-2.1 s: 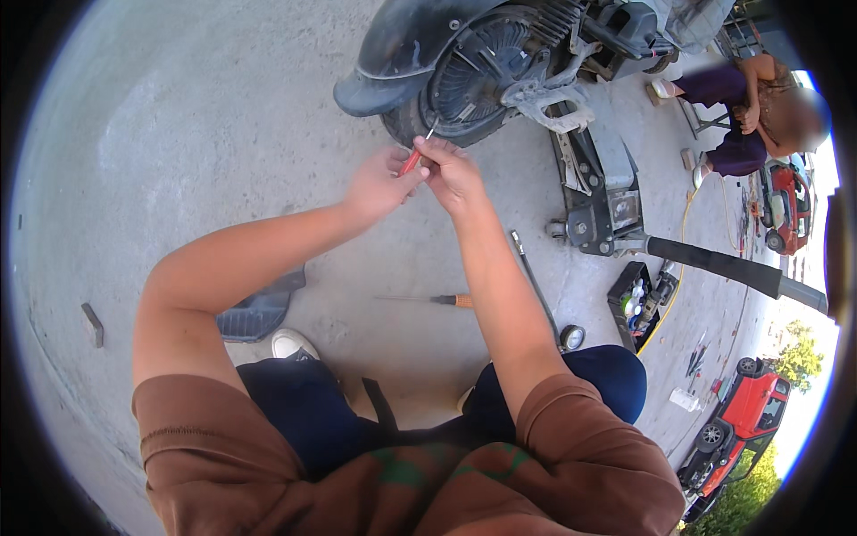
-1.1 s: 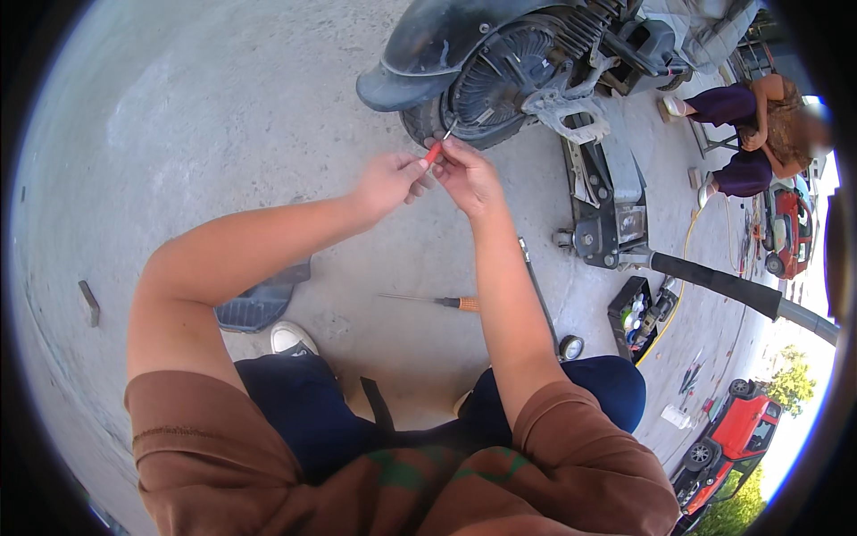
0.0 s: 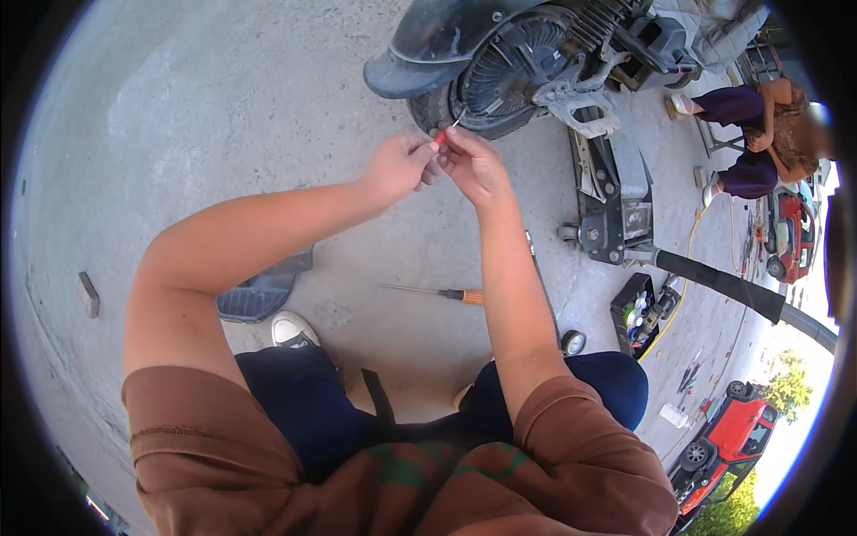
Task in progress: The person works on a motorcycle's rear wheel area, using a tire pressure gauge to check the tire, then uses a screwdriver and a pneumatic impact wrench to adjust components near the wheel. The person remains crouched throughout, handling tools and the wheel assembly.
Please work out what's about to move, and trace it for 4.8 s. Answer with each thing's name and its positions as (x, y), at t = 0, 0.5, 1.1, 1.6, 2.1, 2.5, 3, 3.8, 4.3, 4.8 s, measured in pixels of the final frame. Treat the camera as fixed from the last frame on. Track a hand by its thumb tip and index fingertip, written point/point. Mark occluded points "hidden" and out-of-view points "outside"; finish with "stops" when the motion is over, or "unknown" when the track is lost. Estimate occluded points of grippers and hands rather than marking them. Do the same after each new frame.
small red-handled valve core screwdriver: (443, 137) (443, 144) (443, 142) (445, 144) (446, 144) (441, 149) (441, 152) (437, 178) (424, 200) (386, 234)
left hand: (437, 145)/(435, 155) (443, 151)/(440, 163) (440, 156)/(440, 159) (442, 153)/(441, 160) (442, 153)/(442, 161) (435, 153)/(443, 164) (432, 163)/(438, 168) (425, 183)/(434, 191) (406, 206)/(408, 215) (366, 237)/(368, 228)
right hand: (453, 126)/(447, 131) (452, 127)/(447, 132) (454, 121)/(448, 128) (452, 122)/(452, 131) (450, 131)/(446, 130) (452, 132)/(450, 134) (463, 125)/(453, 127) (470, 129)/(458, 128) (444, 151)/(440, 152) (435, 229)/(436, 226)

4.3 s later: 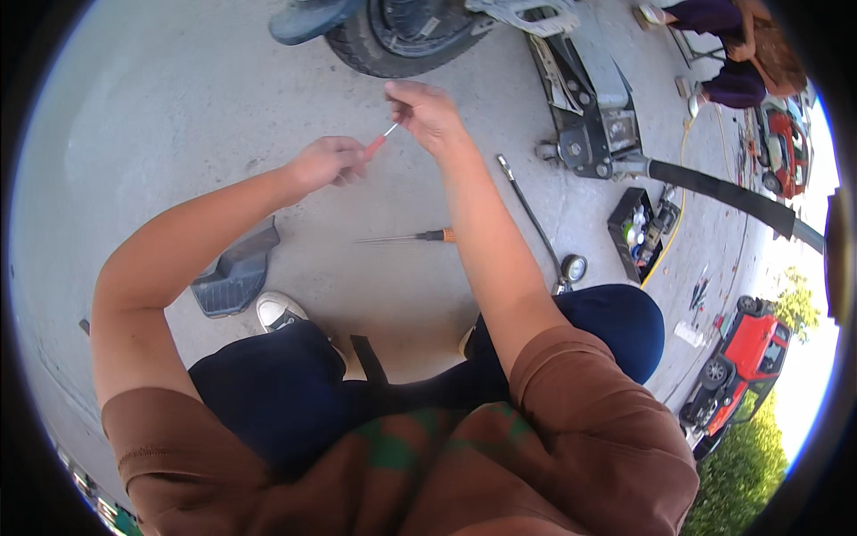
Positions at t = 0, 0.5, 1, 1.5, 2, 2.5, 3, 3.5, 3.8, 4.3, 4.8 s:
small red-handled valve core screwdriver: (378, 143) (352, 189) (353, 195) (360, 195) (368, 196) stops
black plastic tool tray: (639, 234) (639, 234) (639, 234) (639, 234) (642, 234) (636, 237) (606, 241) stops
cordless impact wrench: (663, 218) (663, 218) (663, 218) (663, 218) (663, 218) (663, 218) (663, 218) (632, 220) (635, 222) (639, 246) (647, 245)
left hand: (362, 155)/(367, 163) (333, 197)/(333, 188) (335, 196)/(338, 185) (375, 211)/(376, 197) (377, 241)/(373, 231) (377, 246)/(375, 237) (389, 249)/(385, 239) (394, 258)/(391, 247) stops
right hand: (391, 88)/(388, 90) (405, 172)/(406, 169) (442, 189)/(431, 180) (612, 229)/(624, 224) (610, 221)/(614, 221) (606, 223)/(604, 226) (567, 234)/(568, 241) (603, 236)/(634, 225) (616, 250)/(631, 222) (642, 282)/(652, 266) (631, 275)/(643, 258)

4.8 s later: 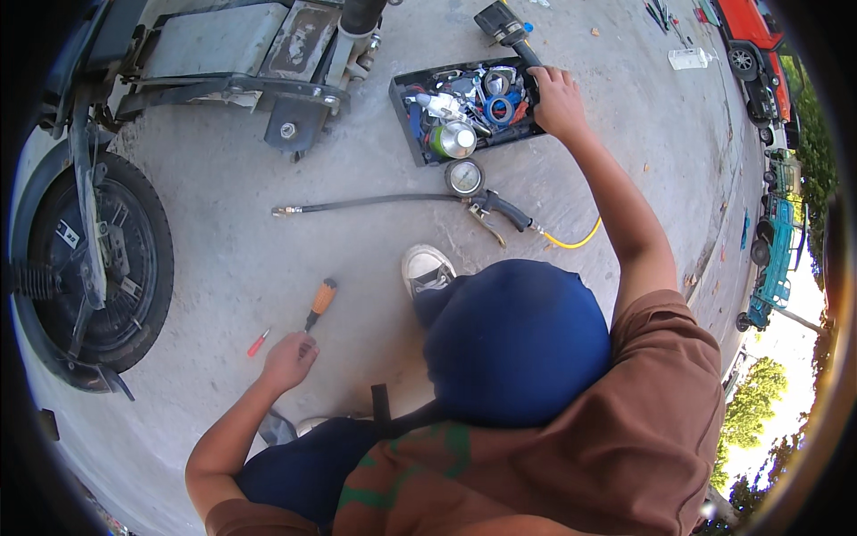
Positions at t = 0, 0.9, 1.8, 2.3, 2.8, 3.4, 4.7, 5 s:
green spray can: (453, 139) (523, 178) stops
small white plastic bottle: (442, 105) (442, 105) (471, 139) (509, 80) (448, 99) hidden hidden hidden
left hand: (315, 351)/(310, 345) (318, 351)/(313, 346) (313, 347)/(309, 342) (313, 346)/(307, 340) (311, 348)/(307, 342) (314, 349)/(309, 344) (303, 345)/(298, 334) (392, 495)/(384, 481)
right hand: (544, 98)/(535, 69) (527, 190)/(536, 163) (484, 147)/(477, 109) (509, 105)/(505, 90) (466, 111)/(457, 86) (496, 103)/(487, 94) (346, 347)/(350, 339) (372, 420)/(373, 408)

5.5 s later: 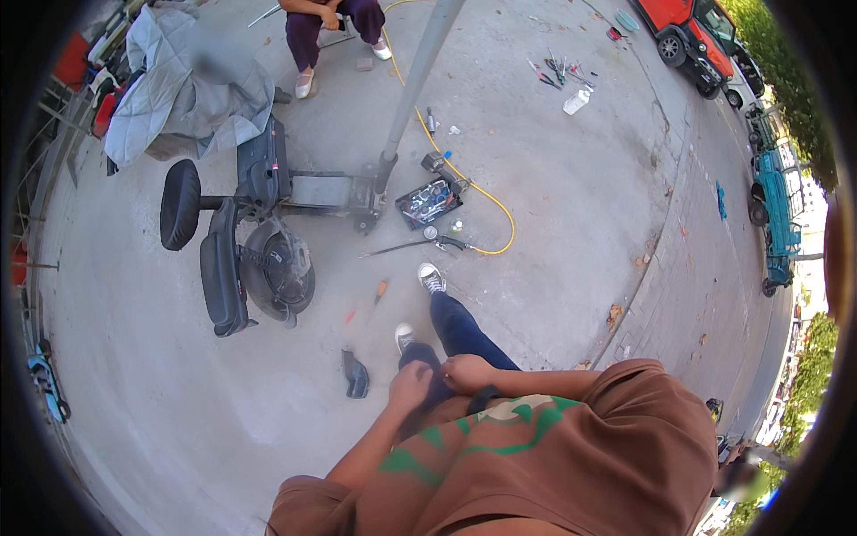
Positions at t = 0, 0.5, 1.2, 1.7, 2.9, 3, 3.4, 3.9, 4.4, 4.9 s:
metal nozzle tool with red valve lever: hidden hidden hidden hidden (566, 76) (566, 76) (590, 78) (605, 39) (631, 37) (643, 79)
left hand: (429, 370)/(424, 366) (483, 307)/(475, 301) (574, 167)/(567, 166) (648, 99)/(643, 100) (594, 76)/(593, 79) (596, 76)/(595, 79) (597, 83)/(597, 86) (599, 40)/(601, 49) (612, 38)/(617, 39) (622, 93)/(628, 89)
right hand: (447, 377)/(446, 374) (504, 325)/(501, 319) (633, 192)/(629, 189) (653, 127)/(650, 130) (568, 78)/(568, 81) (567, 79)/(567, 82) (585, 81)/(589, 86) (610, 46)/(611, 42) (633, 46)/(629, 40) (643, 80)/(640, 76)

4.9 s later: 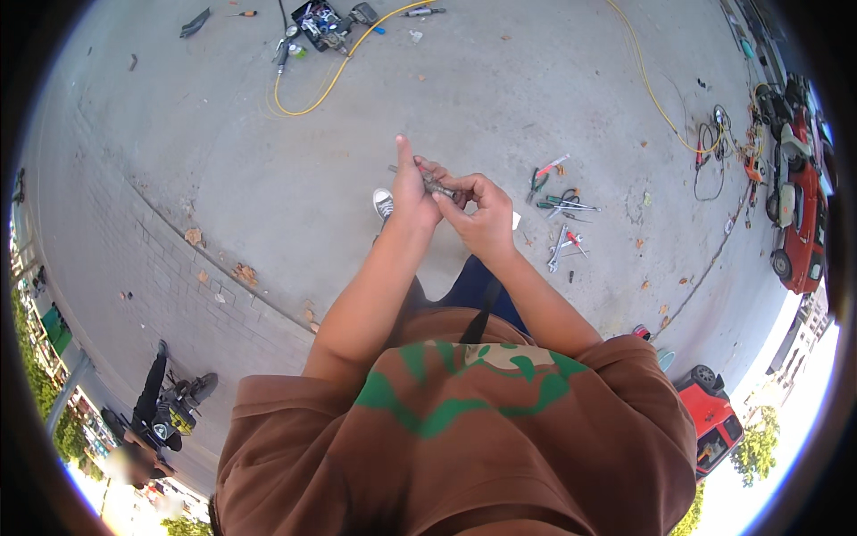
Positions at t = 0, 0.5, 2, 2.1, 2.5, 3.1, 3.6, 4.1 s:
metal nozzle tool with red valve lever: (437, 188) (245, 78) outside outside outside outside stops
left hand: (394, 138)/(416, 163) (253, 70)/(265, 59) outside outside outside (201, 26)/(209, 20) outside outside
right hand: (440, 197)/(449, 188) (284, 87)/(288, 90) outside outside outside outside outside outside

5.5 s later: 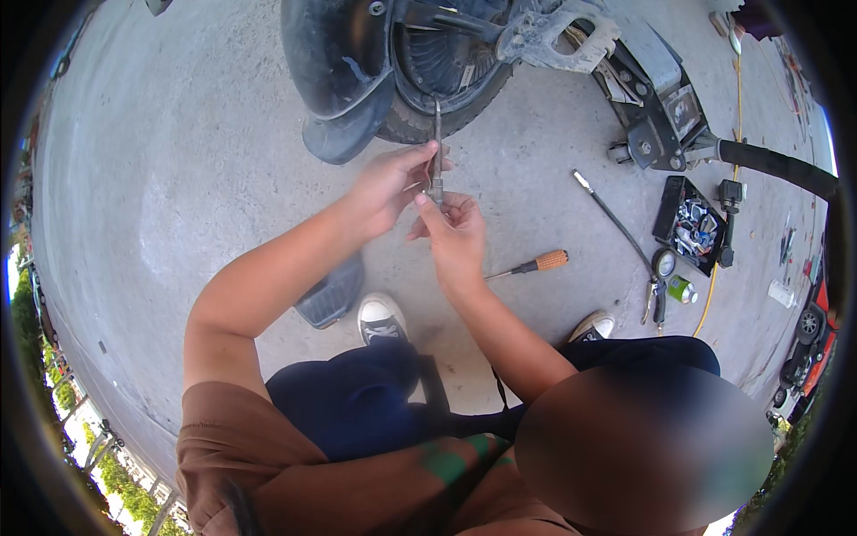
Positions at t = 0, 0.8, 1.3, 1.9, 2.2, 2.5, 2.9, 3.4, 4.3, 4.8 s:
left hand: (429, 140)/(445, 155) (429, 144)/(445, 152) (424, 151)/(448, 163) (419, 149)/(445, 160) (418, 148)/(441, 157) (425, 155)/(444, 159) (431, 159)/(442, 159) (423, 146)/(445, 162) (422, 152)/(444, 164) (424, 155)/(441, 161)
right hand: (438, 189)/(428, 196) (446, 198)/(427, 211) (445, 204)/(427, 212) (447, 204)/(425, 212) (442, 203)/(430, 212) (443, 205)/(433, 216) (441, 205)/(432, 214) (447, 205)/(431, 210) (443, 203)/(435, 209) (447, 201)/(428, 206)

